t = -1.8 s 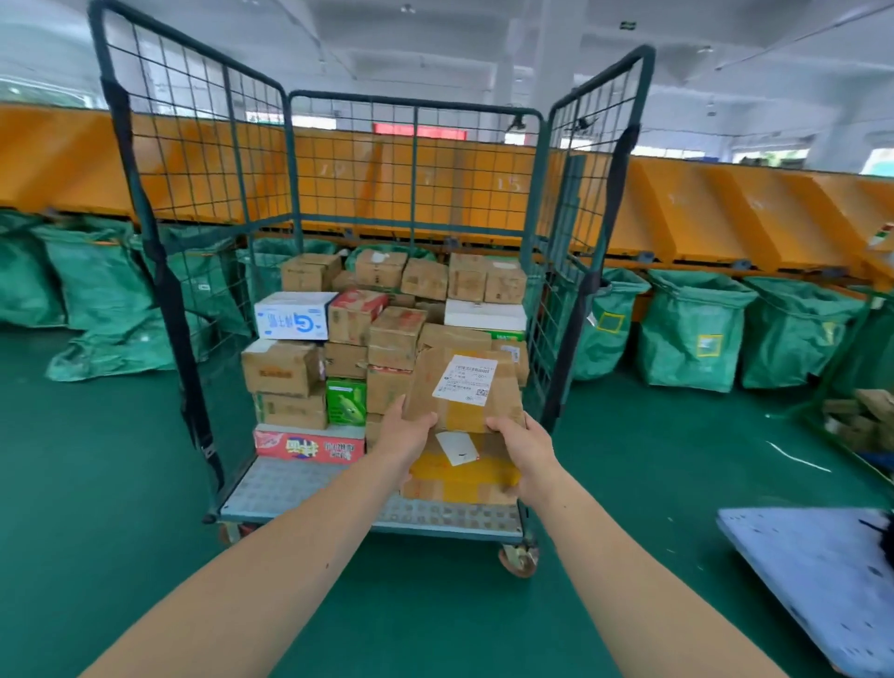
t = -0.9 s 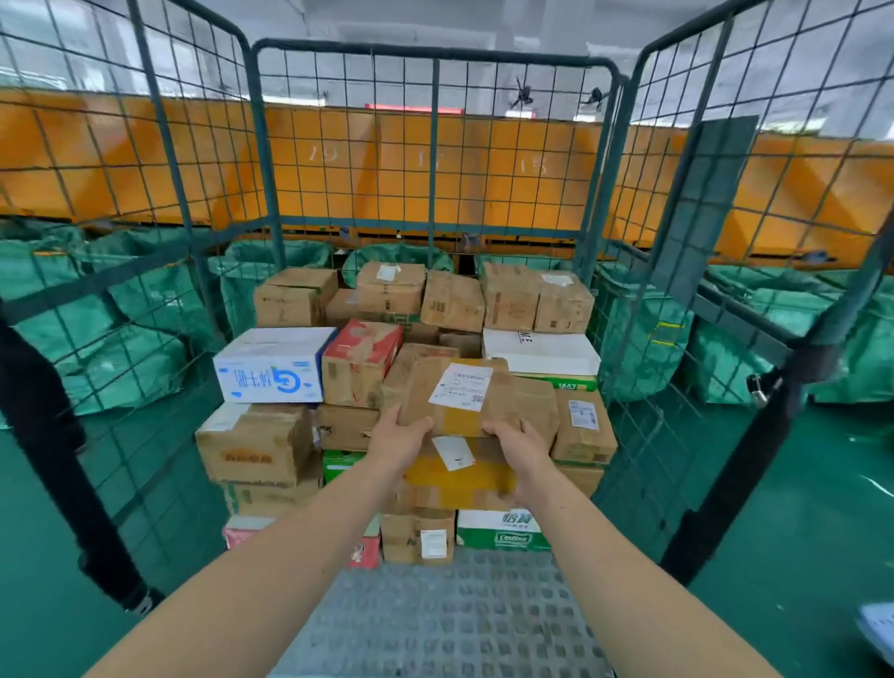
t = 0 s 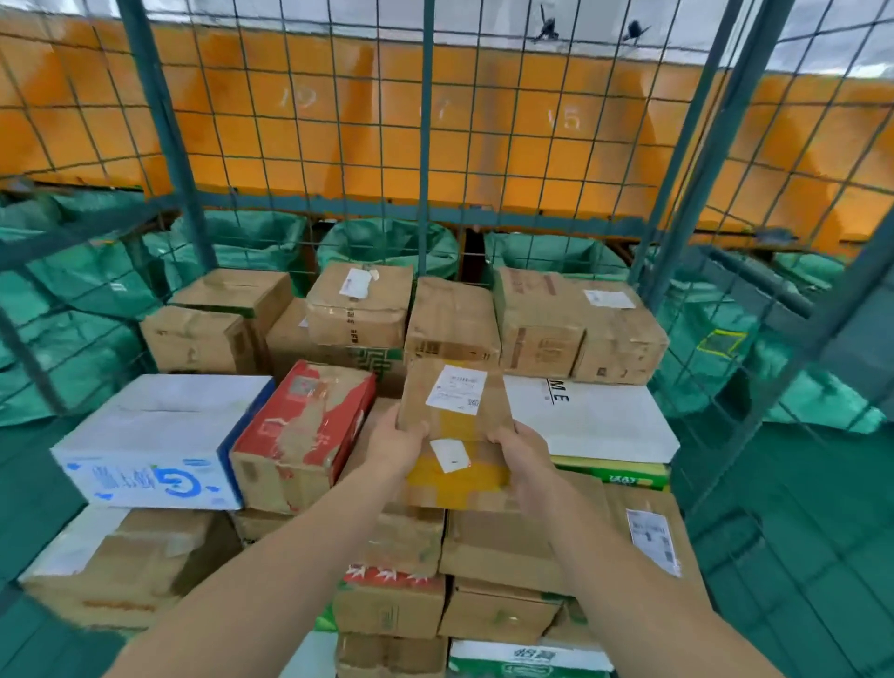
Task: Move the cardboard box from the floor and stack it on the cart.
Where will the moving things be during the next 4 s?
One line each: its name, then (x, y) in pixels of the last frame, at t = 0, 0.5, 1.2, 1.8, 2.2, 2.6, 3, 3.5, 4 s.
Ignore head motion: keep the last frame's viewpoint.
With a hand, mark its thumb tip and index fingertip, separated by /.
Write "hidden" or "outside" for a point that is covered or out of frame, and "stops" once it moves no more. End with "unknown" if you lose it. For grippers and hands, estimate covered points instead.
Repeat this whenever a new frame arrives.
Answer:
yellow-taped cardboard box with white labels: (454, 429) (445, 396) (449, 396) (425, 422) hidden hidden hidden hidden hidden
left hand: (424, 423)/(418, 407) (417, 412)/(413, 394) (435, 397)/(424, 387) (646, 595)/(657, 599) outside unknown
right hand: (486, 437)/(483, 428) (470, 424)/(485, 411) (495, 420)/(526, 416) outside unknown

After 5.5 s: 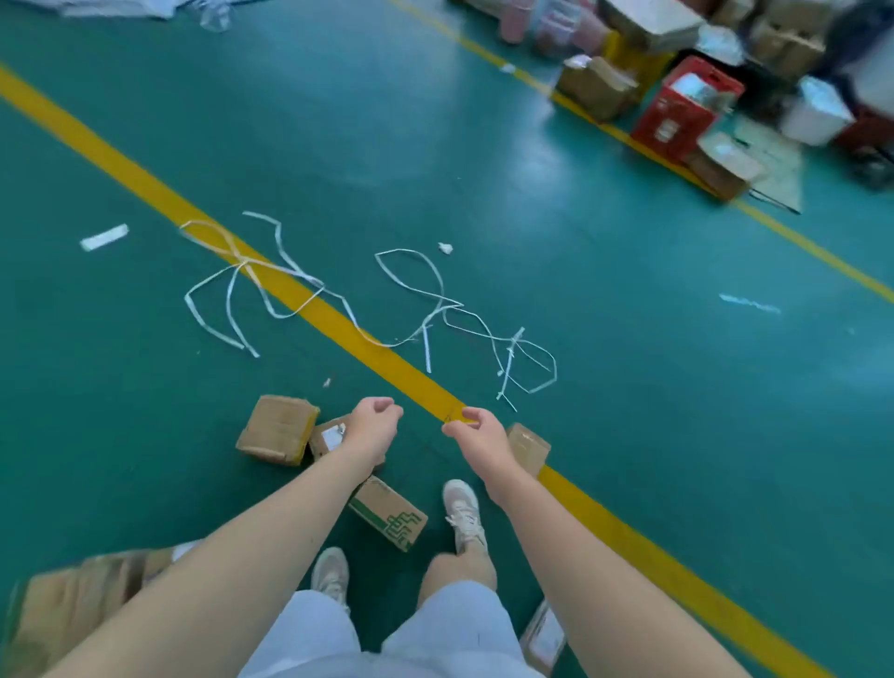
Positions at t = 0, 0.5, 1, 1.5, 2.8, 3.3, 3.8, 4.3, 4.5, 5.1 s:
green-printed cardboard box: (388, 513) (388, 513) (388, 513) (392, 508) (118, 667) outside hidden hidden hidden hidden
left hand: (395, 407)/(391, 402) (348, 444)/(342, 444) (364, 506)/(358, 511) (381, 513)/(381, 519) outside unknown
right hand: (444, 423)/(461, 408) (400, 403)/(403, 392) (383, 460)/(387, 450) (393, 487)/(396, 485) (92, 625)/(96, 664) outside unknown

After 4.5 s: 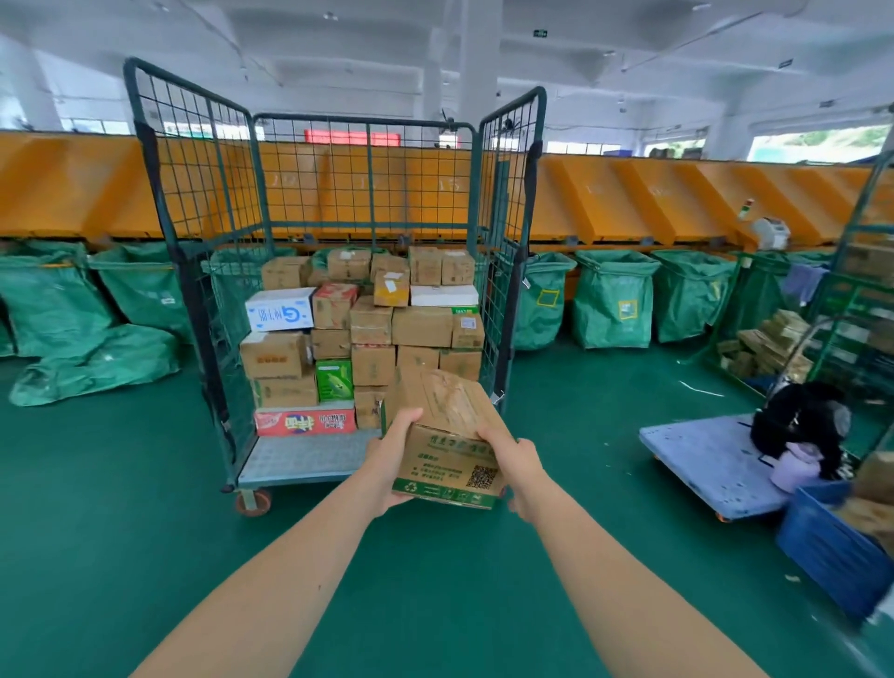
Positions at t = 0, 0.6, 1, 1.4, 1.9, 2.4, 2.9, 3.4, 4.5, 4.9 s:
green-printed cardboard box: (447, 438) (420, 337) (399, 298) (413, 275) (424, 263) (423, 261) (424, 263) (424, 264) (405, 249) hidden
left hand: (429, 406)/(422, 437) (394, 317)/(413, 342) (386, 287)/(393, 306) (403, 263)/(408, 281) (414, 256)/(414, 271) (416, 261)/(416, 270) (415, 271)/(416, 271) (413, 273)/(413, 272) (453, 284)/(451, 282) (473, 319)/(473, 319)
right hand: (472, 423)/(507, 443) (440, 326)/(436, 347) (414, 297)/(414, 313) (425, 270)/(424, 286) (432, 260)/(433, 274) (432, 260)/(439, 278) (436, 273)/(435, 276) (433, 274)/(433, 274) (462, 291)/(470, 294) (472, 334)/(484, 343)

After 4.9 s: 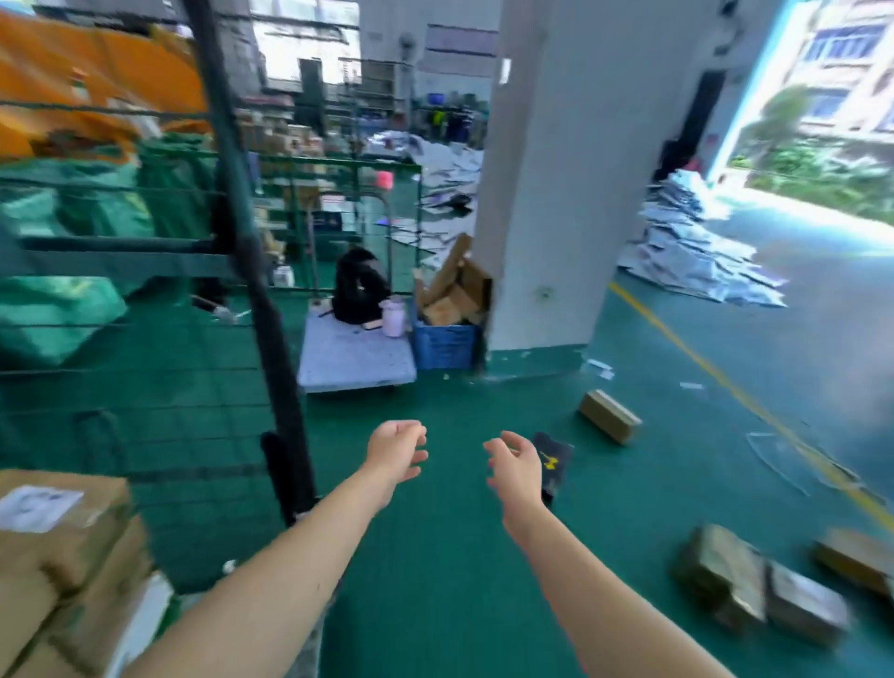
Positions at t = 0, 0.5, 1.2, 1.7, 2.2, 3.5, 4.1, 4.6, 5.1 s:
black box with yellow logo: (550, 463) (550, 463) (550, 463) (550, 463) (550, 463) (549, 444) (552, 347) (550, 284) (527, 260)
left hand: (419, 430)/(423, 430) (623, 442)/(617, 444) (602, 350)/(603, 352) (588, 322)/(585, 326) (575, 348)/(568, 353) (539, 439)/(521, 446) (546, 340)/(528, 355) (542, 279)/(523, 296) (517, 261)/(508, 276)
right hand: (486, 444)/(496, 436) (678, 464)/(690, 465) (641, 362)/(653, 372) (616, 328)/(626, 339) (604, 355)/(612, 366) (559, 442)/(560, 449) (565, 345)/(565, 350) (560, 276)/(555, 289) (528, 254)/(520, 261)

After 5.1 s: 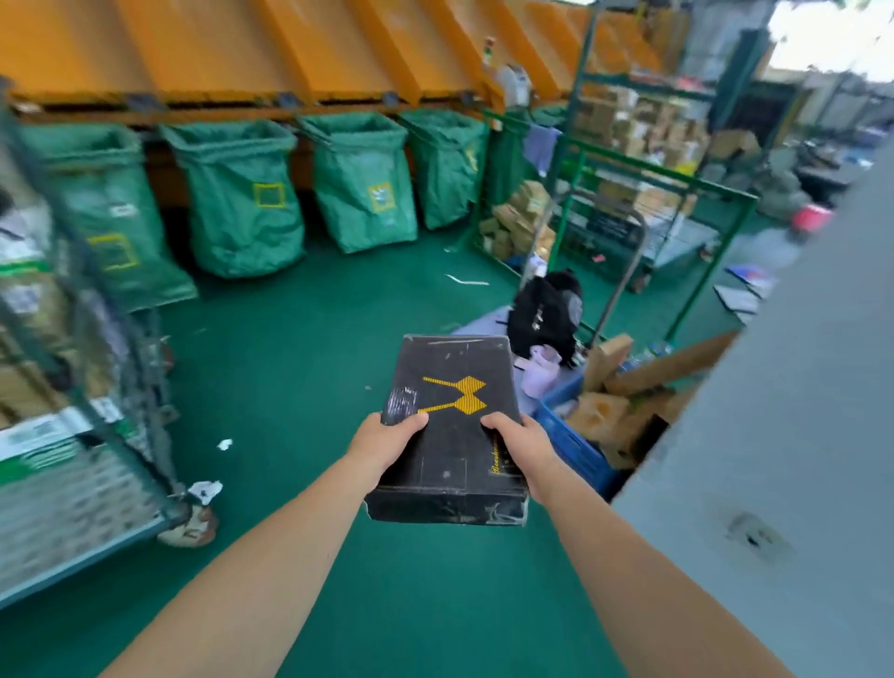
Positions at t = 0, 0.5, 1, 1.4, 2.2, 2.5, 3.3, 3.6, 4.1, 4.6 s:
black box with yellow logo: (450, 426) (36, 455) outside outside outside outside outside outside outside hidden
left hand: (430, 411)/(411, 422) outside outside outside outside outside outside outside outside outside
right hand: (480, 419)/(489, 421) (50, 433)/(117, 416) outside outside outside outside outside outside outside outside

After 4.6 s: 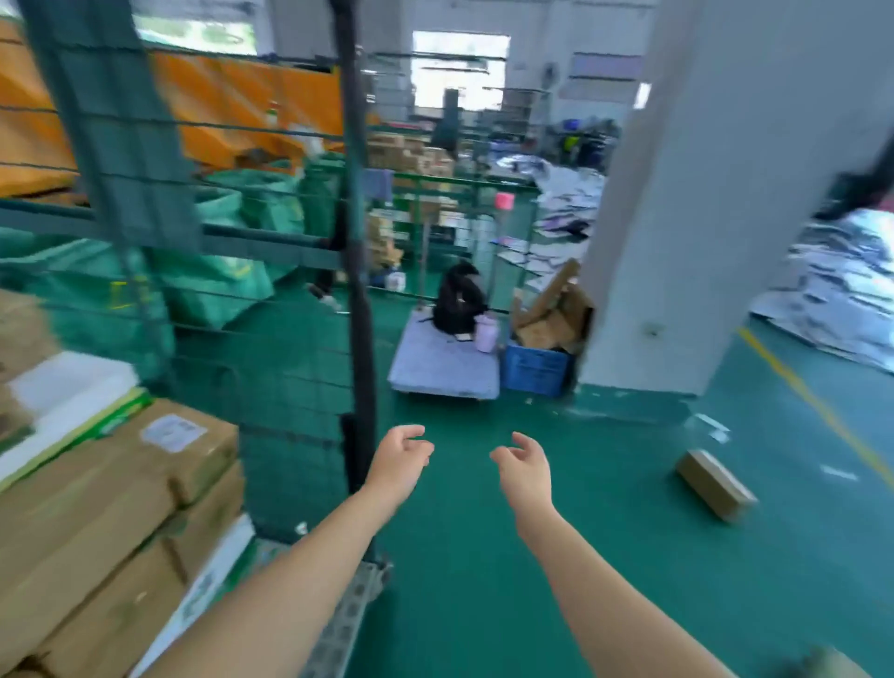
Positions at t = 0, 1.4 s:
left hand: (427, 447)/(426, 433) outside
right hand: (498, 451)/(514, 435) outside

